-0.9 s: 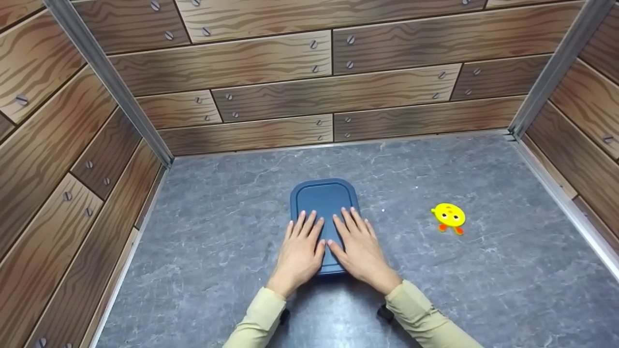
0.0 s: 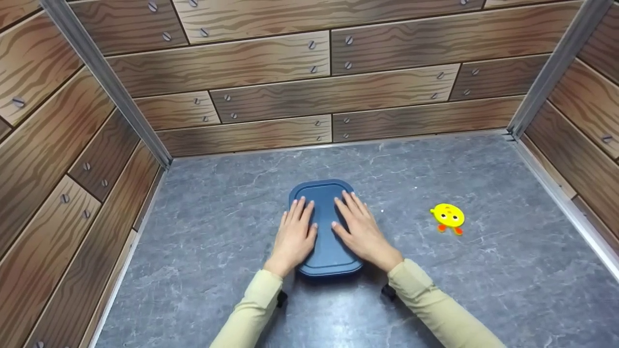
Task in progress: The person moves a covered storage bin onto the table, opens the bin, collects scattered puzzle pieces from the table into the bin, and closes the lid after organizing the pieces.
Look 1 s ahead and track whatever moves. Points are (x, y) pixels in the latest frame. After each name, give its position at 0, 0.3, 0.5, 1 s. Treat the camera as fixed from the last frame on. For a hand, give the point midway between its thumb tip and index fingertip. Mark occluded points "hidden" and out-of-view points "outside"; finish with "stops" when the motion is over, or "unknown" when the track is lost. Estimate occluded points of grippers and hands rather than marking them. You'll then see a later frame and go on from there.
left hand: (324, 216) (322, 203) (322, 196) (325, 195)
right hand: (343, 213) (339, 198) (333, 195) (332, 196)

